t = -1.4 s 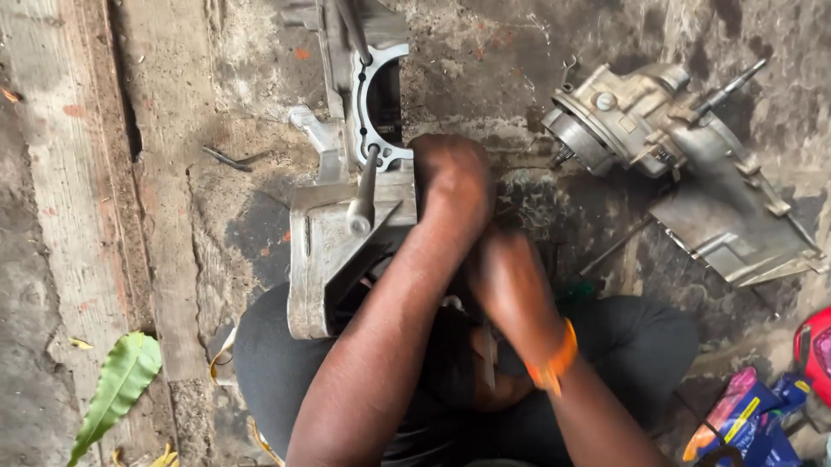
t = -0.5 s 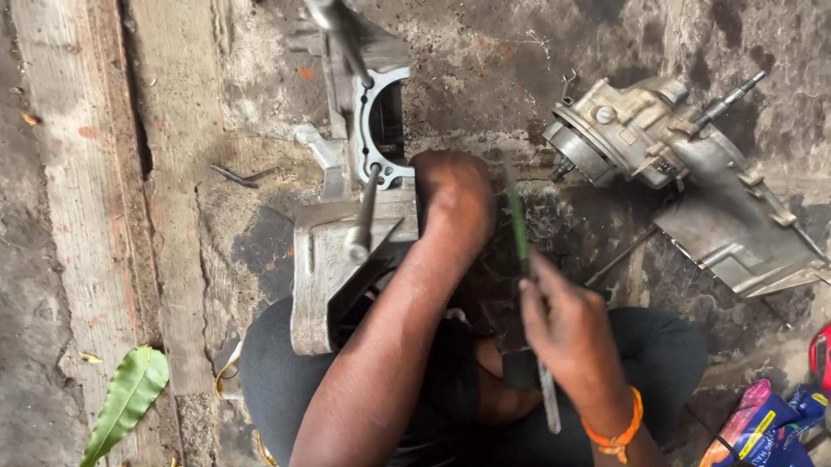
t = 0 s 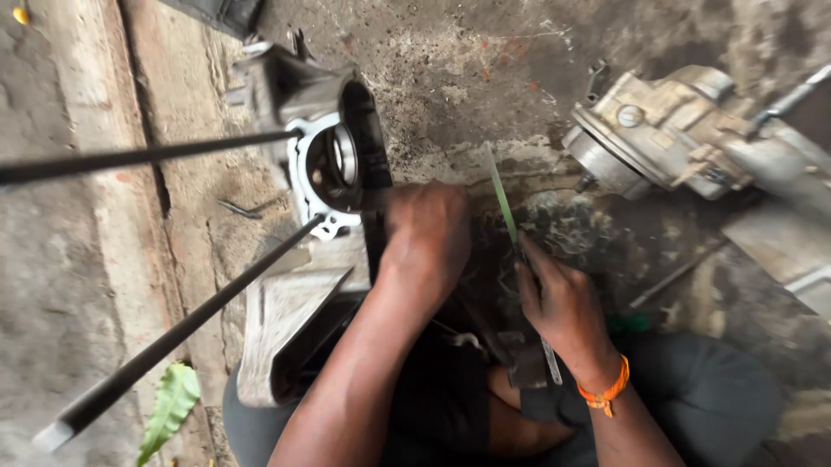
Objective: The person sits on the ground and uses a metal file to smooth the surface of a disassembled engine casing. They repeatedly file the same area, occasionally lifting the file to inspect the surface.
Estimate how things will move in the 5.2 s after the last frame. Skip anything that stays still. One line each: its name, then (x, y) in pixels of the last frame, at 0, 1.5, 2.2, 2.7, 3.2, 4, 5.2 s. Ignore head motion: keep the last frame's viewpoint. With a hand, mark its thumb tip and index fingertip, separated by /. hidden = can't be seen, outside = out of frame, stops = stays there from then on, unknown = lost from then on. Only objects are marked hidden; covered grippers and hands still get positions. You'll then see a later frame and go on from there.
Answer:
thin flat metal file (hacksaw-like blade): (522, 259) (452, 287) (439, 310) (442, 331) (428, 343) (422, 323) (436, 316)
left hand: (447, 219)/(444, 207) (450, 212)/(435, 198) (450, 221)/(435, 223) (458, 227)/(447, 229) (451, 229)/(436, 228) (453, 221)/(438, 227) (455, 210)/(440, 199)
right hand: (521, 266)/(522, 229) (462, 322)/(460, 287) (463, 307)/(458, 284) (473, 309)/(469, 286) (483, 321)/(479, 293) (485, 325)/(483, 294) (489, 317)/(489, 290)

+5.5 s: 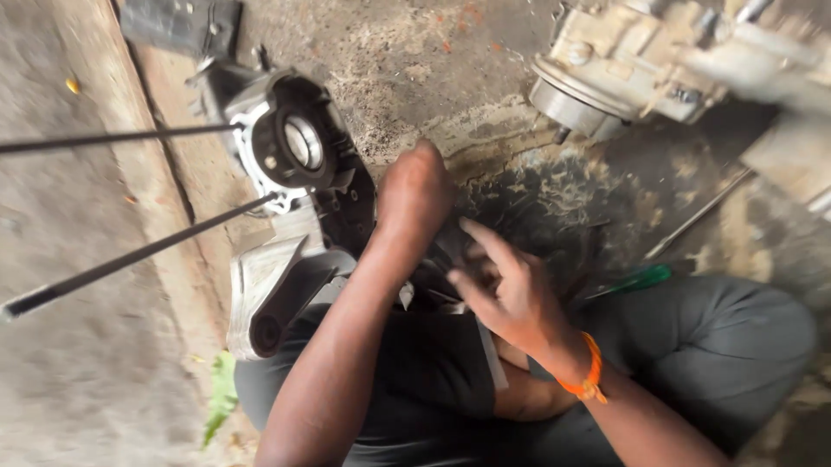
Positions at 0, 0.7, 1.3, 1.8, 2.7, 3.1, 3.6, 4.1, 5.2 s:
thin flat metal file (hacksaw-like blade): (467, 279) (466, 280) (458, 294) (477, 275) (499, 264) (503, 256) (488, 293) (464, 293) (483, 267)
left hand: (441, 176)/(426, 163) (452, 179)/(452, 173) (471, 166)/(477, 160) (473, 156)/(471, 151) (480, 176)/(472, 147) (471, 186)/(465, 165) (485, 187)/(478, 163) (482, 176)/(473, 153) (487, 178)/(488, 157)
right hand: (458, 275)/(461, 225) (452, 263)/(448, 221) (448, 256)/(443, 226) (459, 245)/(455, 223) (481, 233)/(487, 218) (500, 239)/(507, 217) (473, 273)/(472, 247) (445, 247)/(446, 214) (471, 238)/(474, 220)

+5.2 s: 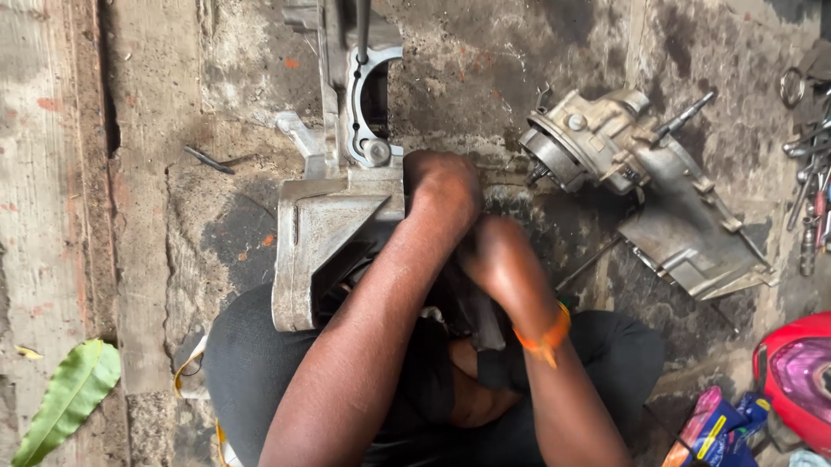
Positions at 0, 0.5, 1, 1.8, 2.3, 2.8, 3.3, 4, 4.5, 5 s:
thin flat metal file (hacksaw-like blade): (476, 279) (491, 295) (483, 298) (472, 290) (469, 275) (469, 276) (478, 294) (474, 277) (469, 262) (471, 290)
left hand: (456, 206)/(452, 188) (467, 198)/(459, 189) (464, 197)/(453, 187) (458, 199)/(453, 189) (453, 209)/(449, 183) (462, 201)/(454, 185) (459, 212)/(452, 182) (459, 199)/(455, 189) (455, 195)/(448, 179) (442, 196)/(432, 186)
right hand: (468, 253)/(474, 238) (483, 260)/(485, 236) (473, 258)/(473, 238) (466, 250)/(472, 233) (467, 250)/(474, 240) (463, 247)/(464, 236) (471, 268)/(475, 241) (468, 248)/(472, 231) (467, 249)/(473, 238) (466, 270)/(470, 244)

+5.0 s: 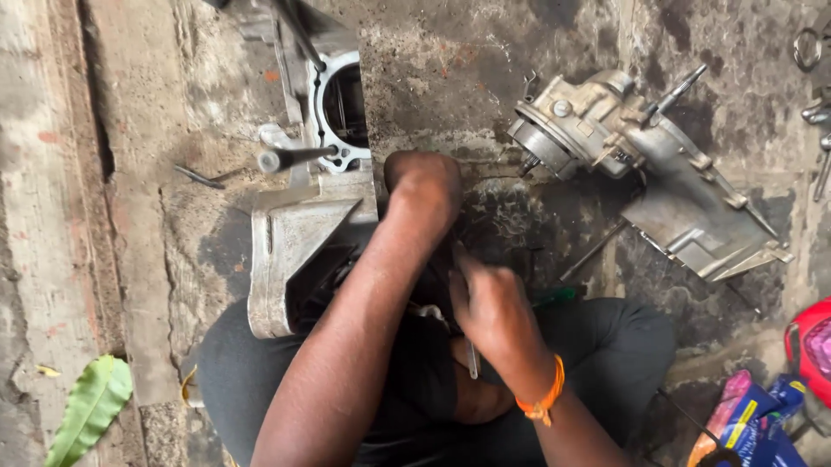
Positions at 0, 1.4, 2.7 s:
right hand: (456, 273)/(456, 247) (448, 252)/(443, 237) (453, 253)/(446, 229)

